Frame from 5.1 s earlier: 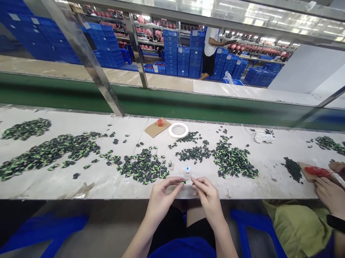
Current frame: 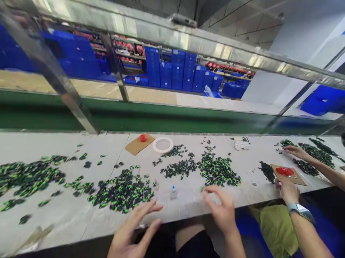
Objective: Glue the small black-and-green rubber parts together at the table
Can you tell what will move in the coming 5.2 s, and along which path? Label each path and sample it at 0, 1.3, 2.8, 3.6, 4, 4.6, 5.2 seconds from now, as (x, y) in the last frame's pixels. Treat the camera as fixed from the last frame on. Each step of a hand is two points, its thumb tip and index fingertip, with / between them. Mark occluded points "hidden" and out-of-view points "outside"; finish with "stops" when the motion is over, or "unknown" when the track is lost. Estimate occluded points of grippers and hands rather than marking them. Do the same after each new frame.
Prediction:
small glue bottle with blue tip: (174, 193) (198, 187) (184, 185) (184, 185) (186, 187) (180, 187) (179, 182)
black-and-green rubber part: hidden hidden (169, 190) (169, 190) (168, 193) (166, 197) (166, 207)
left hand: (154, 225)/(154, 207) (165, 186)/(168, 188) (165, 191)/(168, 191) (166, 191)/(168, 190) (164, 192)/(165, 193) (161, 196)/(162, 197) (162, 211)/(166, 207)
right hand: (202, 193)/(198, 194) (201, 187)/(197, 187) (186, 180)/(186, 187) (186, 180)/(186, 187) (187, 183)/(186, 188) (172, 192)/(181, 180) (192, 169)/(190, 172)

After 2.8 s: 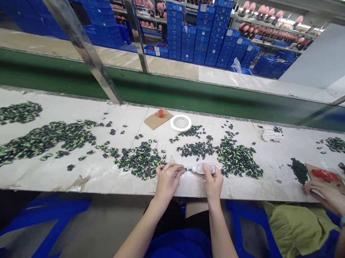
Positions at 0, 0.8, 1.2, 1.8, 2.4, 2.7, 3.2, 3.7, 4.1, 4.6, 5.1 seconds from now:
black-and-green rubber part: (185, 169) (186, 169) (184, 172) (181, 174) (182, 184) (187, 185) (189, 184) (193, 180) (194, 181) (196, 184) (195, 189)
small black rubber piece: hidden hidden hidden hidden hidden hidden hidden (201, 182) (196, 181) (197, 184) (197, 190)
left hand: (181, 169)/(184, 170) (182, 170)/(184, 169) (180, 170)/(181, 171) (178, 173)/(178, 173) (178, 187)/(181, 184) (183, 186)/(185, 186) (186, 186)/(189, 185) (190, 184)/(193, 182) (192, 185)/(195, 182) (193, 187)/(198, 185) (191, 190)/(199, 182)
right hand: (204, 164)/(203, 171) (204, 164)/(203, 170) (205, 167)/(203, 171) (189, 172)/(198, 162) (211, 154)/(208, 156) (213, 156)/(211, 158) (214, 159)/(208, 159) (203, 179)/(200, 180) (197, 181)/(195, 182) (199, 188)/(198, 179) (200, 193)/(194, 179)

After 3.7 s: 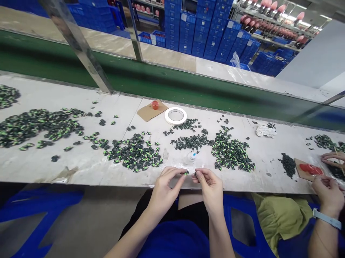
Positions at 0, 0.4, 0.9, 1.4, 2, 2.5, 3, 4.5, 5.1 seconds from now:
small glue bottle with blue tip: (192, 156) (192, 156) (192, 156) (192, 156) (192, 156) (192, 156) (190, 159) (206, 169) (205, 169)
black-and-green rubber part: (187, 172) (188, 172) (189, 175) (188, 180) (189, 185) (211, 171) hidden hidden hidden
small black rubber piece: (195, 174) (190, 172) (191, 175) (190, 181) (191, 186) (212, 171) hidden hidden hidden
left hand: (184, 175)/(187, 173) (185, 176)/(189, 173) (186, 178)/(191, 176) (185, 181)/(192, 174) (184, 186)/(192, 176) (181, 180)/(180, 168) (156, 142)/(162, 144) (184, 167)/(185, 167) (184, 168)/(185, 168)
right hand: (197, 171)/(194, 171) (191, 172)/(189, 174) (192, 179)/(192, 170) (194, 184)/(188, 170) (195, 188)/(190, 175) (213, 175)/(214, 165) (184, 161)/(188, 153) (206, 163)/(205, 170) (205, 163)/(204, 170)

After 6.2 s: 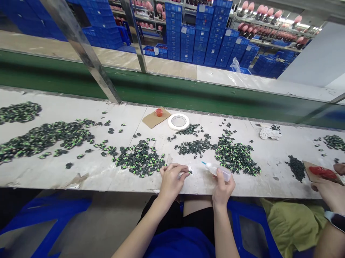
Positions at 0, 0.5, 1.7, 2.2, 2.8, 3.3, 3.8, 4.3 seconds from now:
small glue bottle with blue tip: (218, 171) (191, 161) stops
black-and-green rubber part: (190, 172) (180, 173) (188, 175) (191, 176) (194, 175) (197, 177) (199, 182) hidden
small black rubber piece: hidden hidden (190, 174) (193, 176) (195, 176) (198, 177) (200, 182) hidden
left hand: (187, 173)/(189, 171) (176, 174)/(180, 174) (184, 177)/(188, 175) (190, 178)/(195, 176) (190, 177)/(195, 174) (194, 181)/(199, 176) (197, 183)/(201, 180) (167, 169)/(168, 164)
right hand: (219, 169)/(217, 170) (184, 164)/(192, 157) (190, 174)/(186, 177) (195, 177)/(192, 181) (197, 180)/(194, 179) (200, 179)/(197, 181) (203, 185)/(199, 186) (216, 164)/(222, 152)

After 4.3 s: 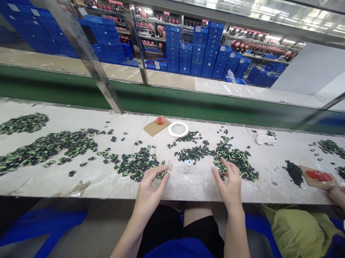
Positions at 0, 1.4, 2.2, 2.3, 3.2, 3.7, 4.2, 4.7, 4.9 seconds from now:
small glue bottle with blue tip: (189, 166) (208, 172) (201, 172) (201, 173) (200, 172) (212, 168) (209, 168) stops
black-and-green rubber part: hidden (185, 172) (184, 173) (184, 173) (185, 173) (184, 173) (188, 174) (191, 175) (193, 175)
left hand: (167, 174)/(168, 170) (181, 174)/(184, 173) (181, 174)/(182, 174) (181, 174)/(182, 174) (180, 174)/(182, 174) (183, 175)/(184, 173) (191, 164)/(194, 166) (193, 172)/(197, 176) (188, 176)/(192, 177)
right hand: (214, 169)/(220, 157) (207, 169)/(207, 174) (201, 167)/(201, 175) (202, 167)/(201, 175) (201, 167)/(201, 174) (209, 170)/(215, 170) (204, 173)/(219, 170) (199, 179)/(197, 174) (196, 178)/(192, 178)

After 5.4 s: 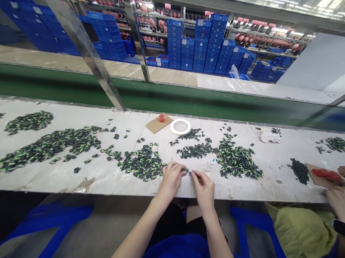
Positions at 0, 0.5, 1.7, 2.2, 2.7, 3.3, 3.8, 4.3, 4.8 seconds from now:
small glue bottle with blue tip: (212, 164) (212, 164) (212, 164) (212, 164) (212, 164) (212, 164) (212, 164) (213, 170) (213, 174)
black-and-green rubber part: (187, 171) (188, 174) (193, 181) (192, 187) (192, 185) (191, 182) hidden hidden hidden
small black rubber piece: (191, 173) (189, 175) (195, 181) (194, 186) (194, 186) (193, 183) hidden hidden hidden
left hand: (183, 172)/(187, 172) (183, 175)/(188, 175) (191, 184)/(195, 182) (190, 189)/(194, 188) (188, 186)/(191, 184) (188, 185)/(191, 180) (162, 163)/(170, 164) (184, 172)/(186, 174) (184, 174)/(188, 167)
right hand: (192, 173)/(190, 173) (191, 176)/(188, 175) (196, 185)/(195, 179) (193, 188)/(197, 182) (198, 189)/(201, 179) (195, 187)/(191, 186) (208, 172)/(219, 159) (205, 172)/(211, 169) (216, 170)/(214, 178)

